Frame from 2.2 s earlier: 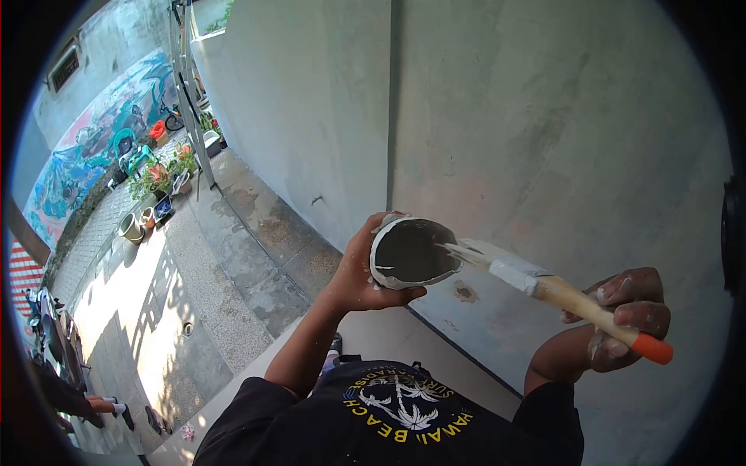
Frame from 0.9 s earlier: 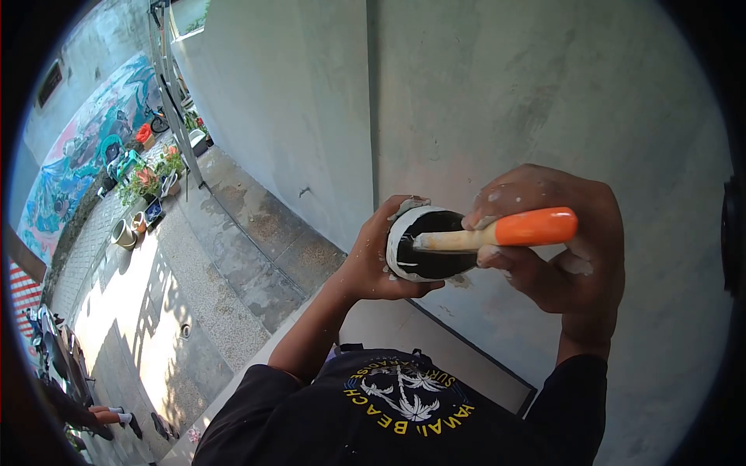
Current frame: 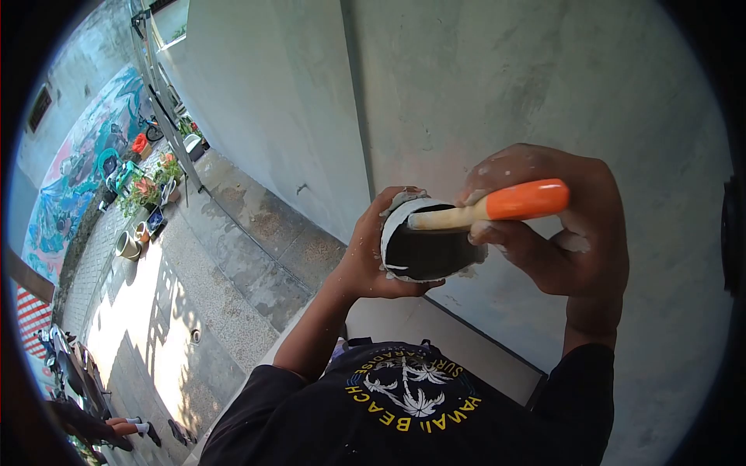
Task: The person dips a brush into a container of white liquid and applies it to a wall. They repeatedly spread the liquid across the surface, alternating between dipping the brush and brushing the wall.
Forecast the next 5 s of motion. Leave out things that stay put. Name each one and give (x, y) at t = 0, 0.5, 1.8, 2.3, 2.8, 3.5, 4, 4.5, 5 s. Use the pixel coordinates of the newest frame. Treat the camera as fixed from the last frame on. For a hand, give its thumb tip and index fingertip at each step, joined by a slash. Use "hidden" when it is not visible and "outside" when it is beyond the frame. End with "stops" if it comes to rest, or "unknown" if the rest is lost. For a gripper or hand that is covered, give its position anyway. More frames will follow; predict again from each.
wooden paintbrush with orange tip: (472, 214) (507, 236) (455, 229) (507, 177) (457, 184) (503, 195) (522, 210) (567, 155) (598, 147)
small white paint container: (428, 240) (438, 240) (436, 234) (438, 219) (432, 210) (443, 215) (453, 226) stops
left hand: (433, 287)/(418, 191) (449, 289)/(433, 193) (448, 276)/(441, 195) (442, 262)/(434, 193) (441, 254)/(443, 186) (444, 259)/(441, 188) (452, 271)/(451, 191) (445, 277)/(454, 199) (445, 275)/(452, 196)
right hand: (468, 249)/(482, 212) (501, 254)/(517, 218) (461, 251)/(465, 222) (527, 194)/(533, 166) (466, 208)/(464, 175) (500, 226)/(515, 186) (545, 211)/(549, 181) (617, 123)/(602, 93) (661, 122)/(644, 90)

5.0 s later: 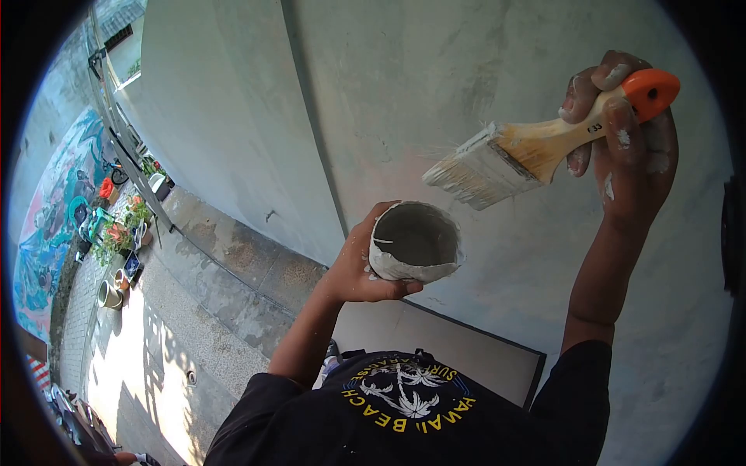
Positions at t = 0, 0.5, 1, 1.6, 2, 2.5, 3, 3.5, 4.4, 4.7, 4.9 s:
wooden paintbrush with orange tip: (548, 142) (564, 179) (539, 183) (488, 172) (462, 173) (472, 155) (497, 115) (482, 170) (355, 204) (364, 266) (376, 248)
small white paint container: (415, 242) (417, 235) (425, 227) (431, 219) (431, 214) (433, 219) (424, 221) (349, 224) (264, 210) (269, 220) (270, 219)
left hand: (416, 288)/(411, 209) (421, 282)/(418, 205) (440, 267)/(413, 194) (445, 252)/(412, 187) (447, 248)/(411, 180) (444, 254)/(413, 187) (435, 252)/(406, 190) (367, 245)/(340, 209) (269, 226)/(265, 202) (272, 238)/(270, 214) (273, 237)/(271, 214)
right hand: (614, 105)/(593, 74) (654, 156)/(639, 88) (590, 117)/(604, 114) (494, 114)/(534, 120) (450, 130)/(495, 133) (470, 99)/(508, 107) (501, 39)/(537, 53) (517, 150)/(514, 150) (362, 211)/(364, 202) (368, 268)/(371, 266) (379, 254)/(382, 251)

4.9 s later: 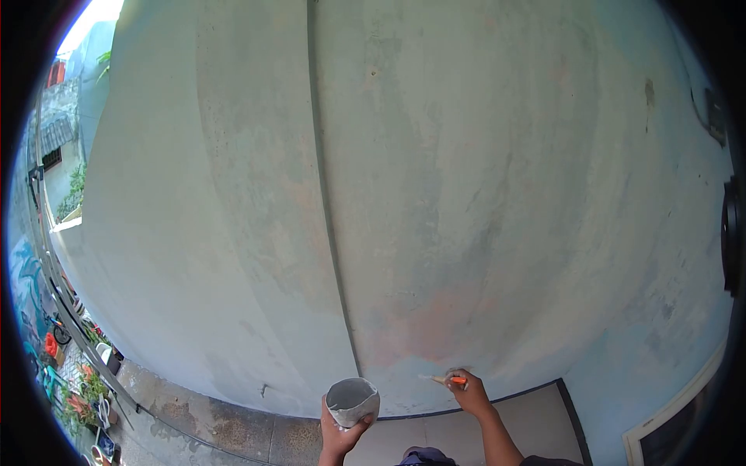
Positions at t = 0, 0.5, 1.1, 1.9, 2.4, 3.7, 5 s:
wooden paintbrush with orange tip: (444, 380) (426, 385) (471, 320) (452, 348) (466, 356) (484, 335) hidden
small white paint container: (352, 402) (361, 409) (349, 413) (353, 414) (370, 399) (405, 384) hidden
left hand: (370, 416)/(345, 396) (378, 423)/(354, 401) (368, 428)/(342, 406) (373, 429)/(347, 405) (385, 413)/(361, 393) (418, 394)/(402, 379) unknown
right hand: (450, 382)/(450, 379) (440, 383)/(440, 383) (504, 326)/(495, 318) (488, 354)/(470, 353) (490, 357)/(478, 356) (496, 342)/(489, 340) unknown

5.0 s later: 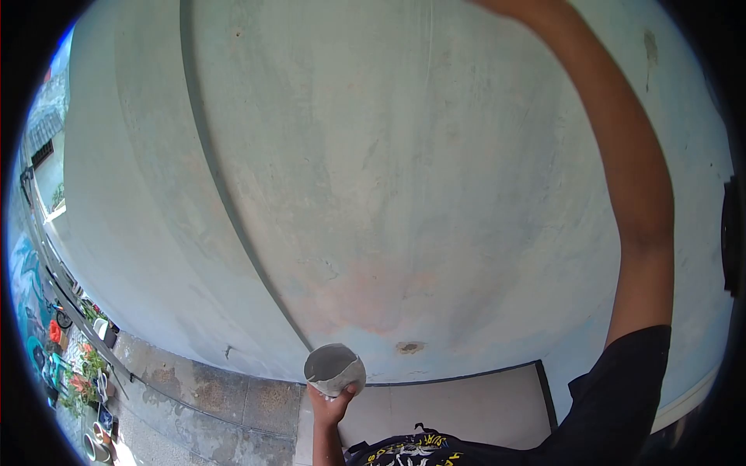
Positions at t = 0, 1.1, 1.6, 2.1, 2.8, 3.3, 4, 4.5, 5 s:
wooden paintbrush with orange tip: hidden (400, 77) (389, 254) (394, 222) (406, 146) (425, 19) (404, 292) (404, 289) (404, 286)
small white paint container: hidden (331, 372) (332, 372) (334, 373) (338, 372) (337, 375) (340, 377) stops

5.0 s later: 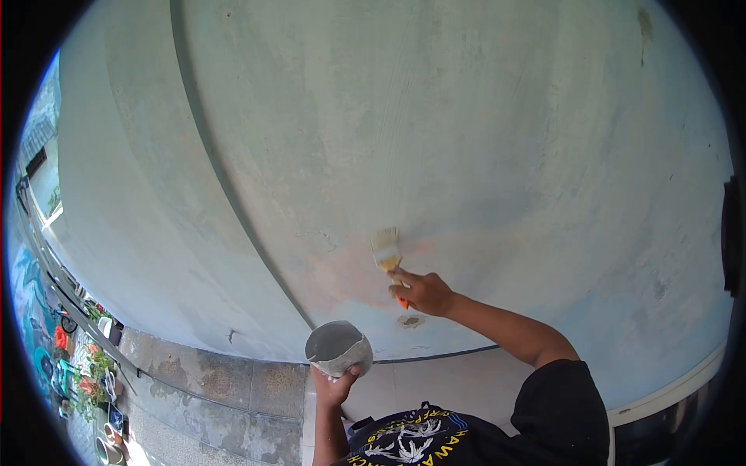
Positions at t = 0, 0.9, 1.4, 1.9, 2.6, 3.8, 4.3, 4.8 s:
wooden paintbrush with orange tip: (392, 267) (403, 143) (373, 277) (400, 91) (448, 251) (530, 220) (443, 313) (550, 233)
right hand: (400, 293)/(396, 289) (405, 186)/(404, 184) (373, 282)/(370, 279) (402, 121)/(401, 112) (456, 256)/(459, 251) (546, 228)/(540, 223) (458, 301)/(447, 310) (583, 253)/(563, 239)

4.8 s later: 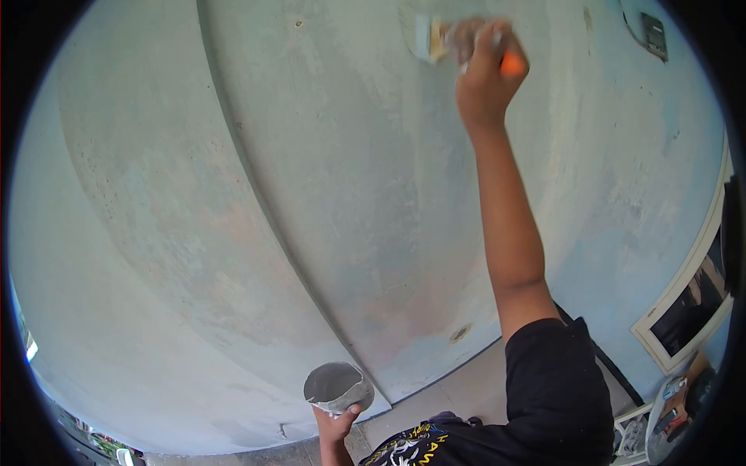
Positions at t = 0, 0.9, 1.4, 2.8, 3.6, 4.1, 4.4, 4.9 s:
wooden paintbrush with orange tip: (452, 42) (414, 234) (400, 284) (352, 38) (409, 194) (375, 6) (448, 242) (481, 331)
small white paint container: (338, 389) (337, 389) (338, 391) (333, 390) (332, 394) (327, 391) (367, 384) (459, 379)
left hand: (359, 406)/(332, 377) (358, 404)/(333, 378) (359, 406)/(335, 381) (354, 406)/(333, 380) (354, 408)/(328, 384) (350, 402)/(321, 378) (396, 386)/(361, 374) (489, 369)/(446, 377)
right hand: (487, 21)/(471, 47) outside (402, 275)/(410, 290) (351, 9)/(360, 30) (389, 180)/(413, 193) (347, 9)/(349, 9) (442, 249)/(456, 255) (473, 330)/(474, 332)

